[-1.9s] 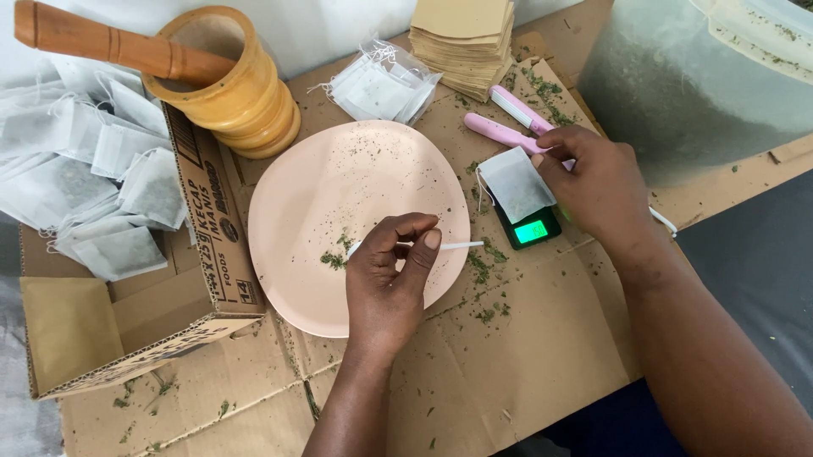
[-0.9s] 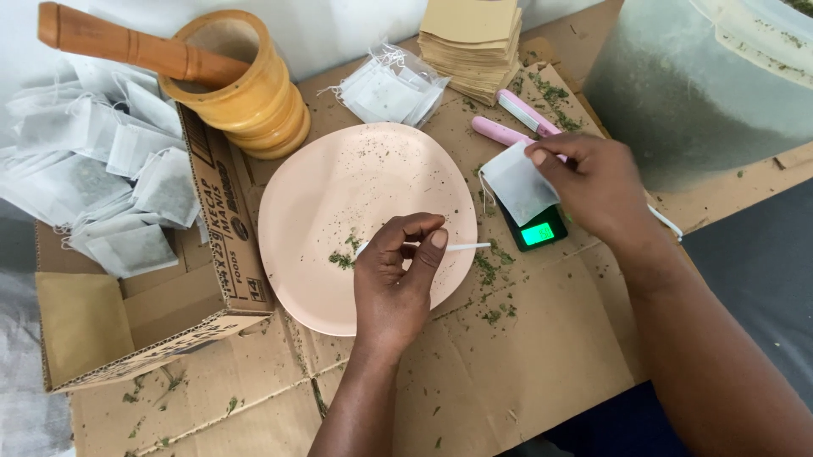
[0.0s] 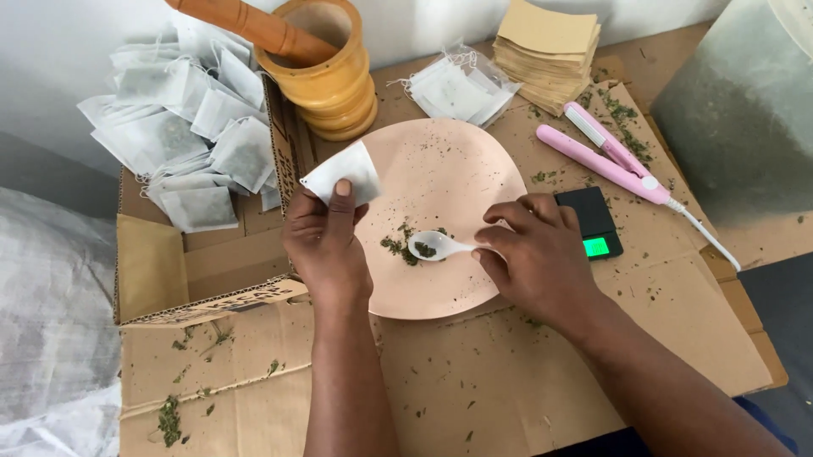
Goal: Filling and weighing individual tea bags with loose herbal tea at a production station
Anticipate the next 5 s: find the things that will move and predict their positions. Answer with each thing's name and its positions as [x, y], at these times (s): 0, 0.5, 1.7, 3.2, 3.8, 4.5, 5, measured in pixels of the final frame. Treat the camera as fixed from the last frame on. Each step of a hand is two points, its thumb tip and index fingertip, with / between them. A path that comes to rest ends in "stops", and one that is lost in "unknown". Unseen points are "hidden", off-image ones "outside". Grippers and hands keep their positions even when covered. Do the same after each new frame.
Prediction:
white drawstring tea bag: [343, 176] [391, 190] [450, 211] [444, 217] [441, 214] [432, 211] [422, 210]
white plastic spoon: [465, 248] [482, 221] [500, 207] [489, 222] [494, 216] [486, 219] [483, 211]
left hand: [342, 181]/[339, 179] [376, 190]/[386, 197] [423, 226]/[419, 181] [412, 208]/[408, 178] [425, 213]/[420, 192] [416, 209]/[409, 183] [405, 210]/[400, 184]
right hand: [487, 251]/[481, 244] [505, 226]/[498, 219] [528, 204]/[518, 201] [504, 217]/[492, 211] [514, 212]/[506, 205] [510, 212]/[495, 203] [501, 211]/[493, 202]

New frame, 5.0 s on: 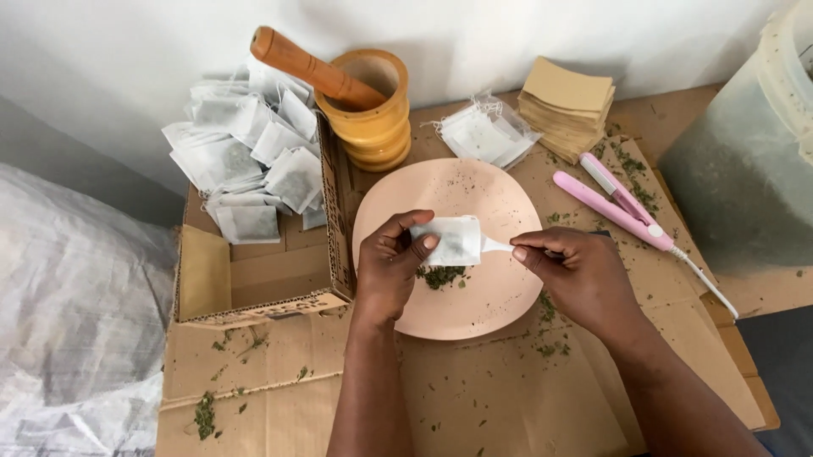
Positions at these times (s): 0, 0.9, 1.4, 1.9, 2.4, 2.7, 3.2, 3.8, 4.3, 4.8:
white drawstring tea bag: [447, 240] [440, 238] [429, 231] [390, 216] [390, 215] [417, 217] [432, 220] [453, 235] [464, 242] [548, 217]
white plastic spoon: [503, 246] [501, 242] [501, 235] [502, 243] [475, 262] stops
left hand: [432, 239]/[429, 216] [431, 238]/[427, 218] [413, 233]/[408, 214] [375, 221]/[368, 198] [371, 216]/[372, 207] [388, 219]/[395, 208] [431, 223]/[439, 215] [443, 231]/[454, 228] [458, 241]/[456, 233] [433, 228]/[435, 215]
right hand: [519, 248]/[512, 239] [521, 243]/[510, 234] [521, 236]/[514, 227] [524, 247]/[513, 237] [492, 269]/[484, 260] [453, 226]/[450, 211] [451, 213]/[446, 207] [469, 220]/[466, 217] [483, 224]/[478, 219] [574, 203]/[573, 195]

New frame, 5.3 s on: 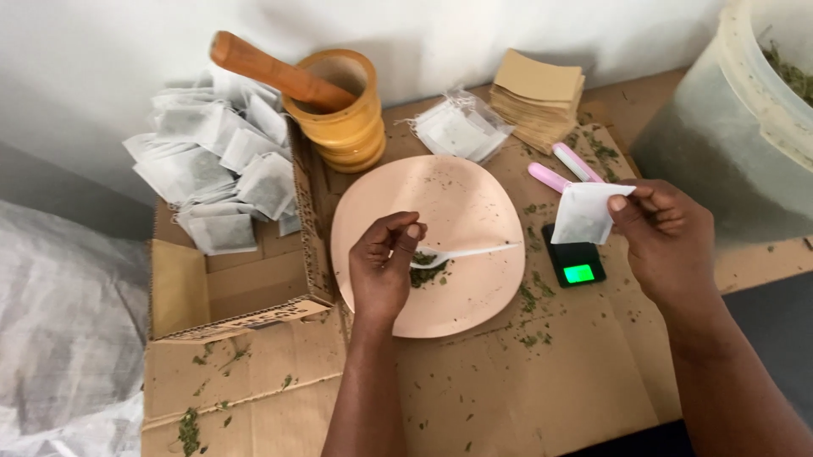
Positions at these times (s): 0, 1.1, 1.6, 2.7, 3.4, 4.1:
white drawstring tea bag: [587, 212] [573, 229] [571, 229] [571, 229] [571, 229] [563, 230]
left hand: [416, 228]/[417, 216] [478, 250]/[481, 236] stops
right hand: [617, 201]/[616, 194] [594, 212]/[590, 202] [619, 201]/[622, 190] [624, 200]/[623, 191] [607, 206]/[606, 194] [578, 211]/[568, 208]

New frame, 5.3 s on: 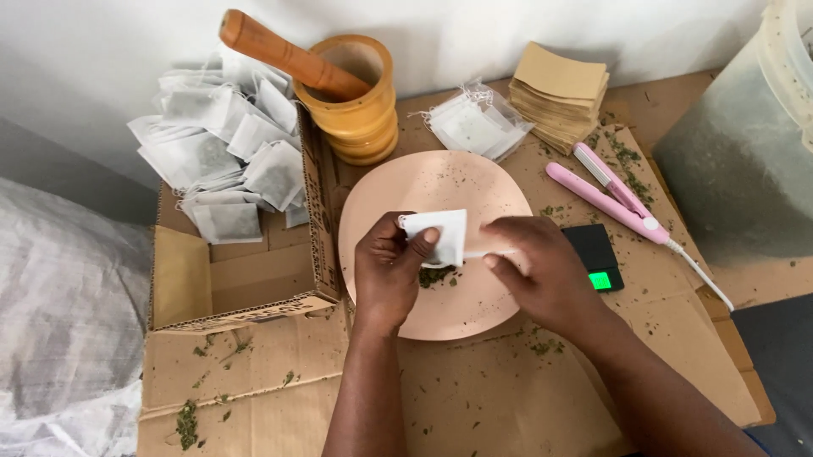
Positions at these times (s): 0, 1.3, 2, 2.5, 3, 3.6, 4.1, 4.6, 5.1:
white drawstring tea bag: [434, 237] [423, 227] [428, 218] [433, 213] [430, 211] [424, 210] [426, 209] [429, 212] [418, 208]
white plastic spoon: [473, 254] [472, 199] [475, 197] [475, 201] [475, 203] [476, 202] [475, 202] [471, 206] [478, 199]
left hand: [433, 231]/[428, 224] [401, 232]/[408, 229] [410, 231]/[391, 196] [414, 228]/[401, 199] [404, 223]/[397, 198] [393, 223]/[388, 198] [396, 223]/[391, 197] [403, 223]/[396, 196] [387, 224]/[379, 199]
right hand: [493, 253]/[483, 225] [488, 188]/[480, 188] [490, 197]/[480, 188] [481, 203]/[473, 190] [485, 204]/[477, 193] [493, 197]/[481, 192] [488, 201]/[477, 193] [484, 203]/[471, 198] [491, 200]/[479, 191]

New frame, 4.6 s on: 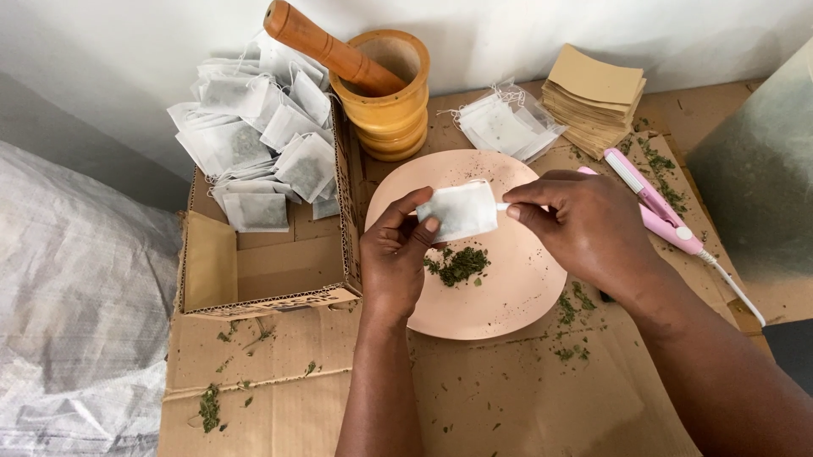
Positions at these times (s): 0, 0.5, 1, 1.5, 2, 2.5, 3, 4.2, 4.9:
white drawstring tea bag: [459, 211] [446, 206] [428, 196] [422, 195] [457, 208] [495, 219] [498, 227] [635, 239] [624, 242]
white plastic spoon: [503, 206] [512, 199] [532, 184] [488, 254] stops
left hand: [433, 220]/[427, 192] [416, 220]/[409, 195] [403, 213]/[388, 186] [411, 217]/[402, 188] [441, 218]/[437, 200] [476, 225]/[487, 226] [477, 231]/[488, 229] [540, 267]/[541, 248] [544, 266]/[542, 244]
right hand: [518, 203]/[505, 198] [526, 201]/[515, 192] [549, 190]/[542, 175] [509, 257]/[495, 249] [483, 227]/[481, 193] [516, 204]/[506, 199] [520, 214]/[510, 203] [661, 223]/[644, 214] [659, 218]/[663, 195]

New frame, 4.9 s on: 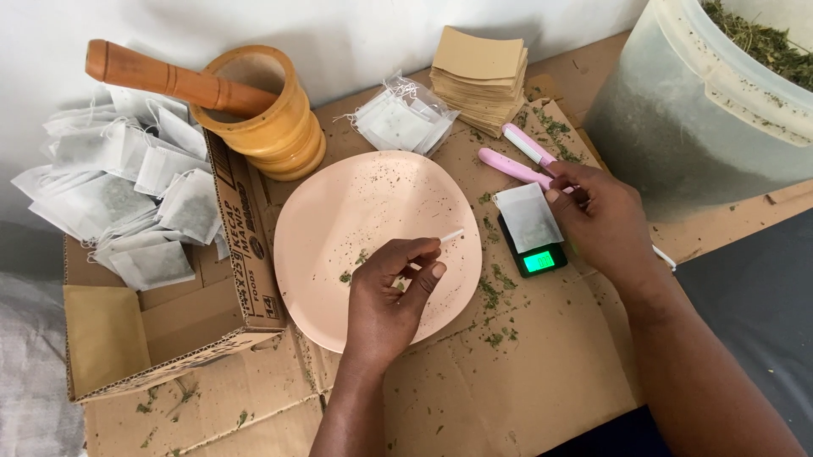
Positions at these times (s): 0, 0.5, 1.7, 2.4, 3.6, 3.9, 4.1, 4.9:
white drawstring tea bag: [528, 217] [528, 217] [528, 217] [528, 217] [454, 227] [355, 240] [310, 227] [303, 230]
left hand: [441, 263]/[436, 242] [436, 261]/[433, 239] [435, 263]/[433, 243] [431, 260]/[426, 238] [395, 262]/[377, 216] [348, 242]/[342, 236] [295, 236]/[290, 232] [288, 235]/[286, 229]
right hand: [554, 187]/[554, 164] [567, 178]/[567, 160] [568, 177]/[565, 164] [559, 196]/[557, 176] [487, 211]/[488, 185] [386, 226]/[379, 197] [401, 247]/[388, 242] [425, 248]/[416, 244]

